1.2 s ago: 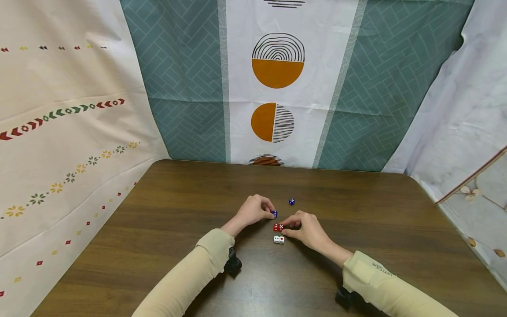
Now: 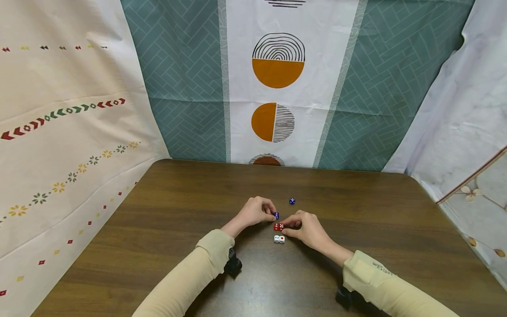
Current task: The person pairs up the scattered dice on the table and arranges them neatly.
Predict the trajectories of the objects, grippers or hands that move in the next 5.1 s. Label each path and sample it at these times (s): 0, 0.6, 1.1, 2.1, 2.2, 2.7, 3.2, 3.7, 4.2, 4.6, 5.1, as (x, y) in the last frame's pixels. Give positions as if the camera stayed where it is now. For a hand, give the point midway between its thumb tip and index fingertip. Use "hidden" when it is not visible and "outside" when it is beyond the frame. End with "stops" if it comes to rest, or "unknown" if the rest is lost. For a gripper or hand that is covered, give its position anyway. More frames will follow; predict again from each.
blue die: (292, 202) (292, 202) (292, 202) (292, 202) (292, 202) (292, 201) (290, 204) (286, 211) (282, 215) stops
right hand: (279, 229) (279, 229) (279, 230) (291, 197) (291, 197) (290, 202) (289, 206) (284, 213) (281, 218) stops

